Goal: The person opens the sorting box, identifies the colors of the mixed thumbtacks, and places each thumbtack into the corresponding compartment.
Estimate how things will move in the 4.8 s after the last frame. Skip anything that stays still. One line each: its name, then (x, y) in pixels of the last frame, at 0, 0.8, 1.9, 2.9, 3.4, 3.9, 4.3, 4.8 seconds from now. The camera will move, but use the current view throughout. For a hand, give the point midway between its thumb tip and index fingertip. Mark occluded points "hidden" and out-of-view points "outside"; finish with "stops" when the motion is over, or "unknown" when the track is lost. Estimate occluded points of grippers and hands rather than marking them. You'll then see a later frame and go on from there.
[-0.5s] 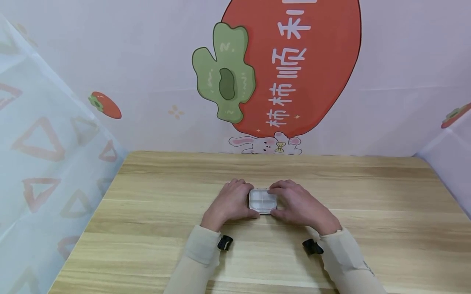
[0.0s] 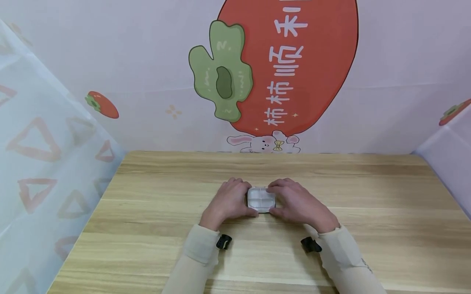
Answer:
right hand: (265, 204) (265, 201) (266, 194) (268, 191) (268, 187) (269, 184) stops

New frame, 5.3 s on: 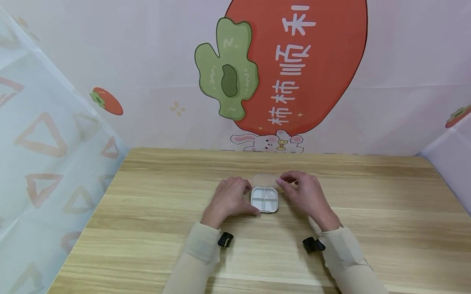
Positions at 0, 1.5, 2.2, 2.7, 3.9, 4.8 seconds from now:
right hand: (275, 181) (287, 186) (288, 199) (288, 201) (285, 197) (281, 191)

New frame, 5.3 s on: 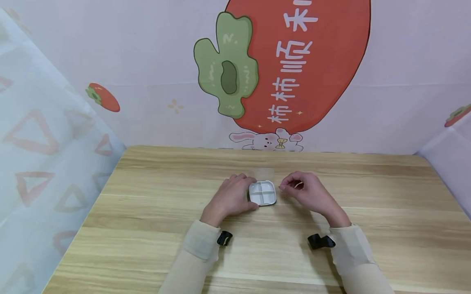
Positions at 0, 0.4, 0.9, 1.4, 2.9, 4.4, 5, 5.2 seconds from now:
pale pink thumbtack: (280, 187) (279, 186) (279, 186) (279, 184) (274, 189) (269, 195) stops
right hand: (279, 189) (279, 189) (278, 188) (277, 185) (272, 192) (267, 200) stops

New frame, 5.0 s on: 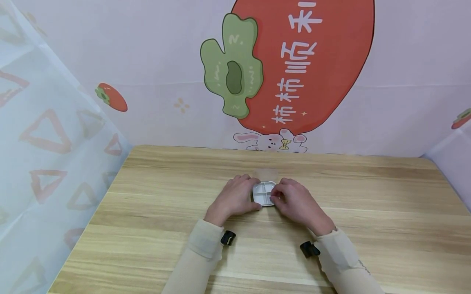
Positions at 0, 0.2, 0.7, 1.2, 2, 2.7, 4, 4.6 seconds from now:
right hand: (269, 200) (268, 200) (268, 200) (268, 200) (269, 200) (268, 200) (271, 198) (282, 192)

